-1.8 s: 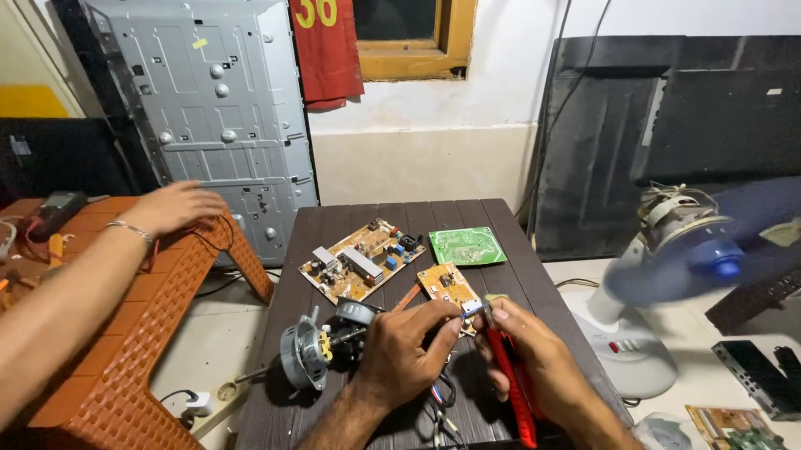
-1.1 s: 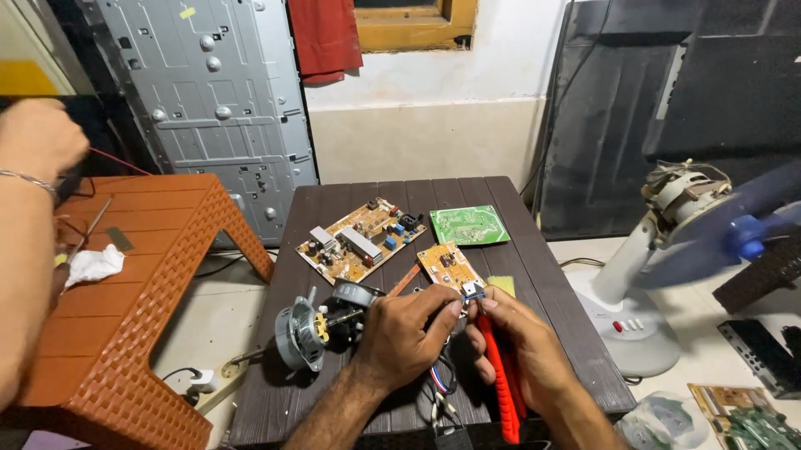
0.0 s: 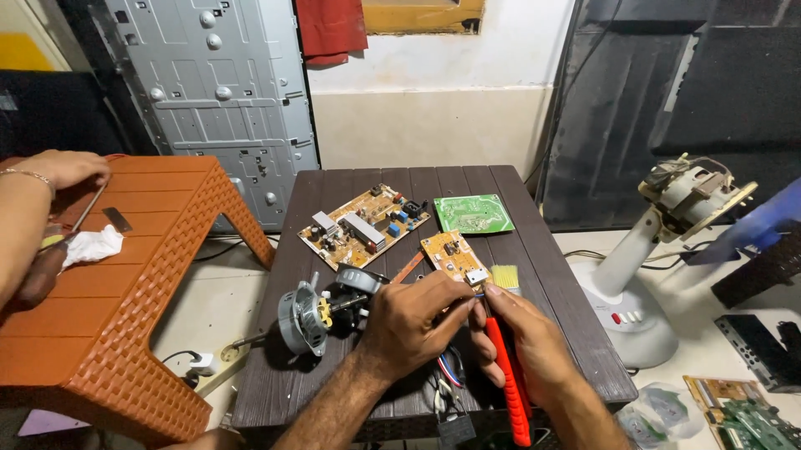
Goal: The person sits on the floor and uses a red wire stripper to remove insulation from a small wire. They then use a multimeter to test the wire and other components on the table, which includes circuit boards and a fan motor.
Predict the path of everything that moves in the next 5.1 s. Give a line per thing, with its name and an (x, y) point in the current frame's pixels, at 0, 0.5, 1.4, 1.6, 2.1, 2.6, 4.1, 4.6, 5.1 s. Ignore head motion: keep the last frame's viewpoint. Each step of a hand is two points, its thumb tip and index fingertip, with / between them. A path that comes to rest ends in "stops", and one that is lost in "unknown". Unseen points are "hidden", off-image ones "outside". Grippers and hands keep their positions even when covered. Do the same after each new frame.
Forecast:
red utility knife: (506, 369) (508, 372) (516, 358) (529, 376) (507, 381) (509, 387) (500, 380) (506, 388) (504, 394)
bundle of thin colored motor wires: (471, 297) (470, 299) (467, 296) (469, 302) (472, 308) (474, 313) stops
left hand: (474, 300)/(471, 297) (471, 299)/(468, 300) (465, 300)/(466, 302) (468, 304)/(465, 306) (468, 312)/(463, 317) (470, 318)/(466, 321) stops
right hand: (488, 289)/(478, 323) (488, 288)/(481, 329) (516, 280)/(503, 295) (494, 307)/(499, 320) (492, 301)/(483, 329) (492, 303)/(482, 331) (491, 305)/(486, 340) (492, 303)/(482, 337) (492, 304)/(482, 345)

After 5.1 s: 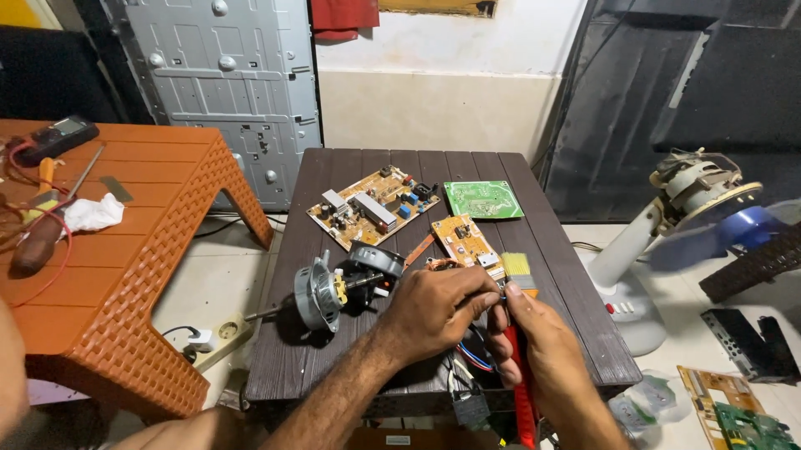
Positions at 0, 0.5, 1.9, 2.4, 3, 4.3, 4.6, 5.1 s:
red utility knife: (519, 374) (521, 371) (519, 375) (524, 374) (530, 372) (534, 408) (534, 410) hidden
bundle of thin colored motor wires: (497, 294) (498, 290) (496, 293) (495, 294) (488, 283) (493, 340) (503, 353) (507, 366)
left hand: (496, 296)/(489, 299) (497, 294)/(488, 301) (498, 295)/(480, 304) (496, 294)/(482, 302) (488, 286)/(482, 294) (498, 353)/(490, 352) (509, 369)/(509, 364) (508, 373)/(511, 375)
right hand: (510, 286)/(498, 325) (509, 279)/(503, 332) (513, 291)/(503, 329) (524, 286)/(512, 330) (550, 283)/(529, 318) (500, 350)/(503, 350) (494, 352)/(504, 358) (514, 366)/(529, 381)

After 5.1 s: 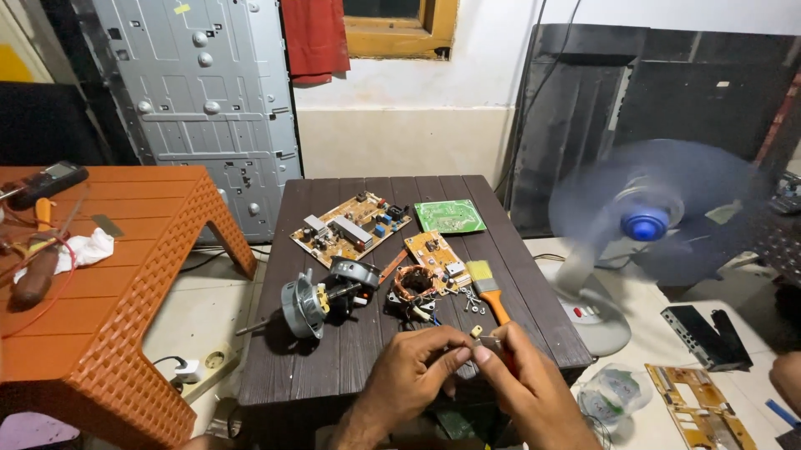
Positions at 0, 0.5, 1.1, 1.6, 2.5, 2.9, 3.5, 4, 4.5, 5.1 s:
bundle of thin colored motor wires: (472, 350) (467, 341) (460, 338) stops
left hand: (471, 353)/(475, 355) (465, 347)/(465, 347) (455, 343)/(454, 346) (456, 341)/(456, 350) (457, 342)/(456, 345) (458, 343)/(456, 352) (454, 340)/(455, 348) (457, 342)/(455, 341) (452, 337)/(450, 348) (454, 342)/(452, 349)
right hand: (478, 351)/(493, 364) (474, 328)/(483, 358) (469, 333)/(474, 359) (473, 332)/(475, 366) (475, 337)/(471, 374) (476, 334)/(480, 366) (469, 336)/(467, 330) (470, 336)/(473, 345) (482, 341)/(477, 345) (468, 333)/(470, 364)

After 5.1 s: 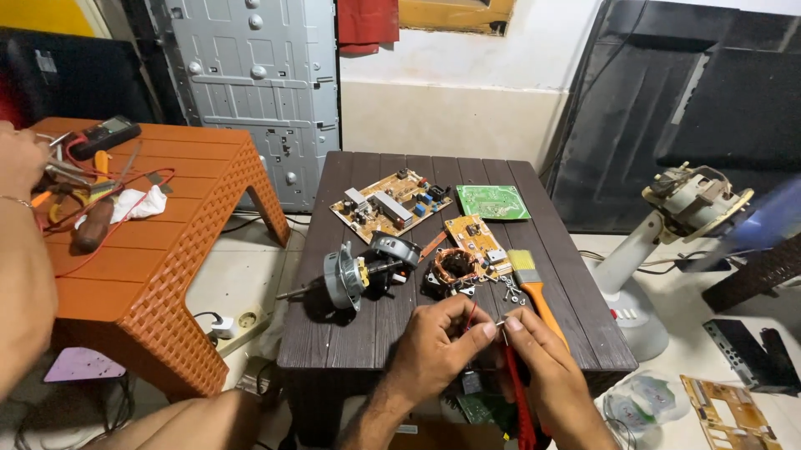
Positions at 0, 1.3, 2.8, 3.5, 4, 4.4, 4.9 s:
red utility knife: (518, 387) (513, 391) (523, 393) (518, 393) (522, 396) (520, 396) (572, 396)
right hand: (507, 321)/(505, 352) (512, 320)/(507, 358) (514, 322)/(508, 361) (511, 321)/(498, 349) (517, 322)/(511, 362) (518, 320)/(511, 368) (582, 307)/(545, 340)

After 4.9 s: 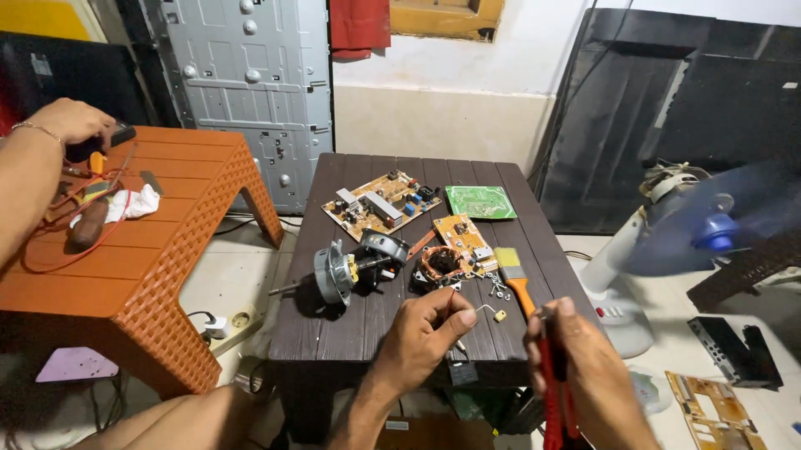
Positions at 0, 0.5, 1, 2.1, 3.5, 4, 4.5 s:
red utility knife: (552, 385) (509, 382) (508, 384) (498, 385) stops
left hand: (475, 314)/(467, 331) (479, 322)/(472, 336) (480, 320)/(479, 338) (480, 320)/(475, 337) (481, 328)/(483, 333) stops
right hand: (562, 300)/(527, 332) (497, 318)/(493, 340) (496, 320)/(490, 349) (501, 314)/(493, 354) (502, 317)/(492, 343) (502, 319)/(494, 353) (500, 319)/(496, 354)

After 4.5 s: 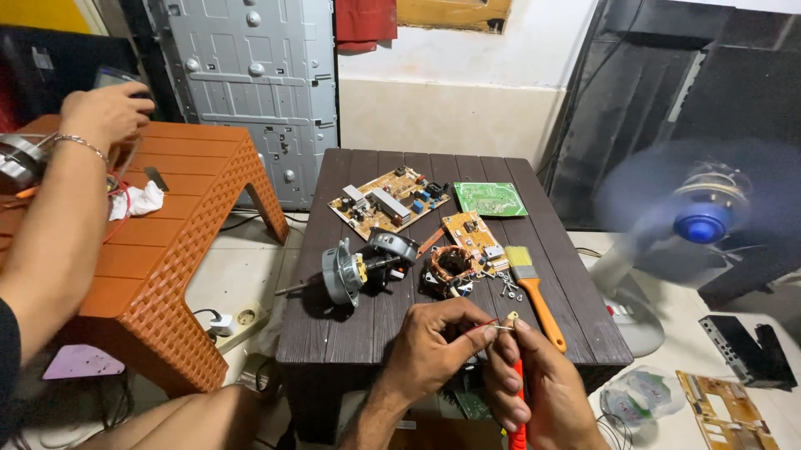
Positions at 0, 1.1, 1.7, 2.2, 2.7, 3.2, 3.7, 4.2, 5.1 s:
red utility knife: (518, 394) (575, 325) (580, 315) stops
left hand: (495, 329)/(496, 332) (493, 327)/(484, 339) (494, 330)/(487, 340) (491, 327)/(487, 341) (484, 321)/(478, 333) (490, 322)/(481, 335) (496, 339)/(486, 328) (495, 335)/(487, 335) (495, 335)/(488, 337)
right hand: (515, 321)/(511, 357) (550, 262)/(548, 258) (509, 334)/(503, 330) (510, 339)/(512, 354) (562, 418)/(559, 426) (511, 343)/(508, 324) (528, 327)/(528, 349) (523, 332)/(517, 341) (535, 329)/(530, 359)

